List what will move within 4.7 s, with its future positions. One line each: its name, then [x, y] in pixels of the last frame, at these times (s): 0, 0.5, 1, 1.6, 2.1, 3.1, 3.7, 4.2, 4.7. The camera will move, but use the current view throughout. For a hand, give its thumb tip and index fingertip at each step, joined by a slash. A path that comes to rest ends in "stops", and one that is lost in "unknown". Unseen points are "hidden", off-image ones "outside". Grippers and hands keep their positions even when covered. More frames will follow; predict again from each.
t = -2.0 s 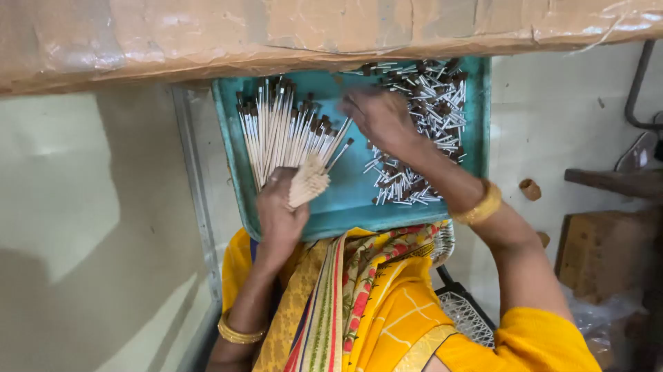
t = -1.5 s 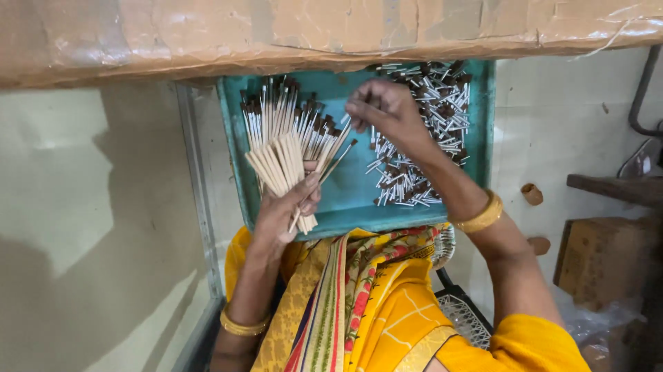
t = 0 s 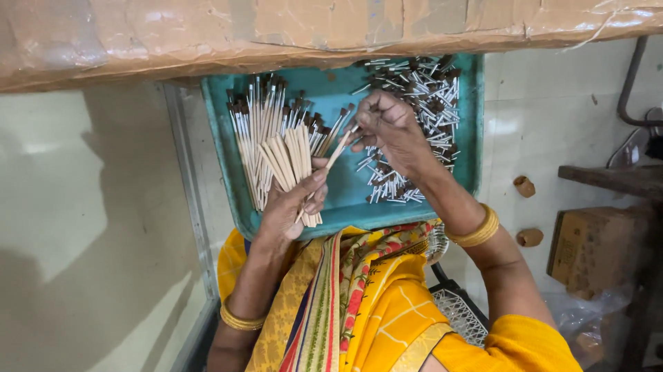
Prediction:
bundle of wooden brush handles: [293, 172] [294, 176] [328, 189] [271, 176] [303, 176] [294, 162] [322, 188] [275, 176] [298, 167]
small wooden paintbrush: hidden hidden hidden hidden hidden [325, 148] [335, 158] [325, 158] hidden
left hand: [321, 177]/[325, 163] [324, 180]/[322, 174] [330, 184]/[325, 167] [299, 175]/[301, 169] [323, 180]/[322, 168] [319, 169]/[322, 150] [321, 183]/[323, 170] [303, 179]/[299, 162] [331, 170]/[329, 160]
right hand: [363, 113]/[362, 115] [349, 133]/[348, 134] [345, 130]/[350, 131] [348, 92]/[349, 89] [349, 122]/[351, 126] [364, 99]/[364, 95] [351, 130]/[353, 135] [363, 86]/[357, 72] [354, 120]/[357, 122]

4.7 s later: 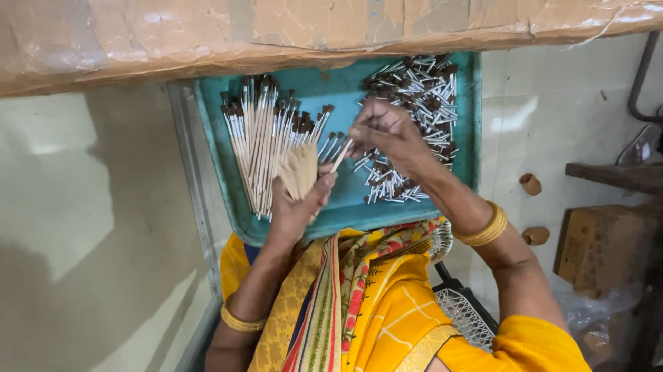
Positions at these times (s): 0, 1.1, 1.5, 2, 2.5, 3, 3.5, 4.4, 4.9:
bundle of wooden brush handles: [299, 176] [283, 184] [290, 179] [287, 194] [281, 183] [298, 183] [287, 191] [322, 196] [274, 192]
left hand: [332, 179]/[331, 168] [299, 188]/[301, 184] [317, 184]/[323, 172] [294, 200]/[296, 186] [306, 187]/[300, 172] [325, 188]/[329, 174] [301, 200]/[303, 194] [321, 195]/[323, 176] [287, 199]/[291, 181]
right hand: [355, 129]/[358, 130] [355, 89]/[353, 72] [354, 124]/[354, 124] [399, 96]/[390, 71] [376, 88]/[375, 74] [362, 130]/[362, 132] [382, 100]/[379, 90] [345, 139]/[349, 141] [385, 84]/[379, 62]

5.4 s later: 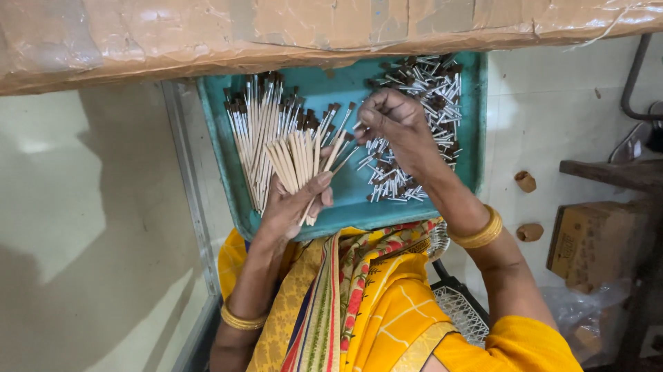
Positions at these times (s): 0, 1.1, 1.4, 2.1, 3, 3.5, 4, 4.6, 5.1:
bundle of wooden brush handles: [297, 170] [285, 172] [294, 169] [347, 177] [295, 168] [297, 174] [321, 190] [277, 172] [270, 177]
left hand: [327, 177]/[329, 153] [313, 173]/[320, 161] [323, 174]/[329, 161] [319, 190]/[338, 162] [322, 172]/[332, 160] [328, 178]/[331, 170] [312, 184]/[318, 170] [294, 177]/[298, 178] [296, 179]/[296, 170]
right hand: [366, 112]/[366, 115] [352, 98]/[355, 99] [364, 111]/[367, 113] [359, 128]/[371, 124] [373, 108]/[372, 113] [358, 125]/[360, 130] [346, 132]/[349, 138] [368, 83]/[367, 77] [368, 75]/[370, 63]

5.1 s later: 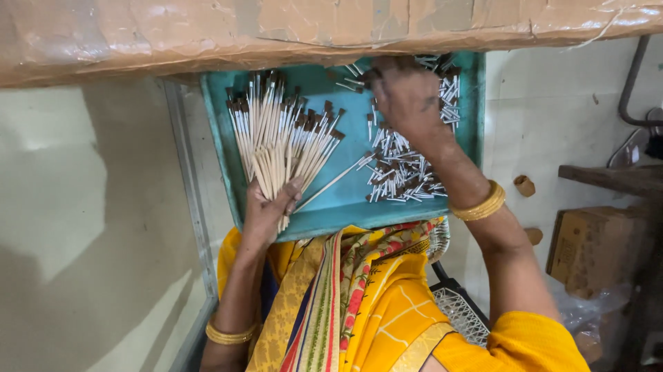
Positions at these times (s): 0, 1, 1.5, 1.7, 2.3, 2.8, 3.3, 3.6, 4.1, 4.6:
bundle of wooden brush handles: [273, 180] [322, 182] [280, 174] [286, 167] [295, 168] [318, 185] [278, 170] [295, 159] [300, 163] [317, 171]
small wooden paintbrush: hidden hidden hidden [323, 154] [338, 156] [331, 157] hidden hidden hidden hidden
left hand: [300, 182]/[299, 174] [329, 184]/[329, 172] [299, 176]/[303, 166] [313, 174]/[315, 158] [324, 172]/[327, 161] [310, 184]/[317, 168] [297, 174]/[302, 156] [318, 167]/[324, 152] [326, 173]/[330, 160] [307, 175]/[307, 158]
right hand: [373, 82]/[376, 70] [355, 131]/[357, 136] [356, 100]/[342, 82] [350, 109]/[351, 107] [375, 106]/[374, 113] [342, 128]/[345, 135] [369, 71]/[362, 55] [365, 105]/[363, 106] [364, 118]/[364, 119] [335, 114]/[335, 120]

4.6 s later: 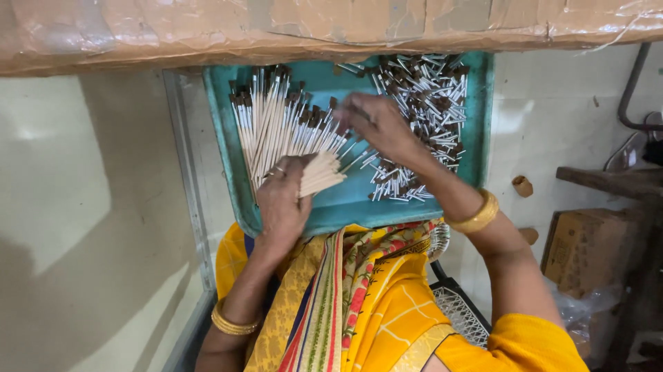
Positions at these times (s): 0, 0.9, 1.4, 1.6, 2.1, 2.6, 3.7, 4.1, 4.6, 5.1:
bundle of wooden brush handles: [318, 175] [295, 167] [276, 178] [273, 178] [293, 172] [279, 180] [307, 174] [347, 157] [306, 163] [288, 167]
small wooden paintbrush: hidden hidden hidden hidden [336, 158] [344, 122] stops
left hand: [309, 178]/[309, 161] [321, 175]/[327, 162] [289, 183]/[282, 167] [301, 182]/[298, 166] [324, 176]/[327, 166] [293, 186]/[294, 174] [329, 180]/[333, 167] [332, 169]/[335, 154] [312, 173]/[312, 162] [305, 171]/[302, 149]
right hand: [338, 118]/[337, 123] [356, 124]/[356, 127] [337, 89]/[344, 95] [338, 83]/[339, 72] [350, 130]/[352, 132] [393, 81]/[394, 68] [355, 135]/[353, 139] [388, 88]/[391, 78] [396, 79]/[388, 68] [383, 79]/[378, 70]

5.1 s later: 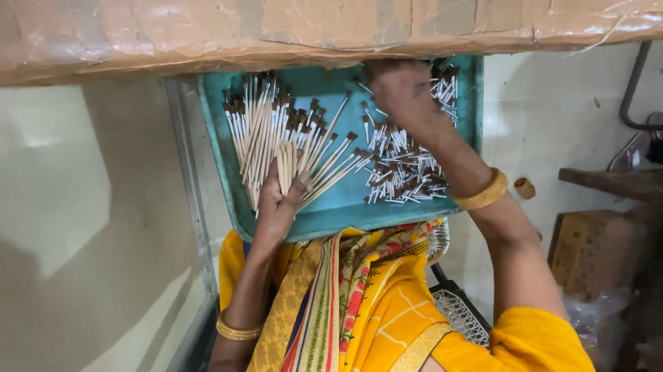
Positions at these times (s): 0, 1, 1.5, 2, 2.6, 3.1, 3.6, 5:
bundle of wooden brush handles: [287, 172] [301, 183] [293, 174] [298, 177] [300, 178] [303, 180] [280, 173] [317, 182]
small wooden paintbrush: hidden hidden [328, 163] [343, 167] [344, 165] hidden hidden hidden
left hand: [303, 175]/[300, 154] [299, 188]/[299, 171] [318, 185]/[323, 166] [330, 187]/[334, 176] [332, 184]/[337, 170] [299, 188]/[298, 171] [302, 184]/[302, 179] [302, 188]/[302, 171]
right hand: [380, 84]/[374, 75] [343, 124]/[350, 119] [356, 117]/[356, 120] [361, 138]/[365, 137] [359, 137]/[365, 131] [371, 98]/[372, 83] [382, 78]/[384, 65] [350, 118]/[355, 119]

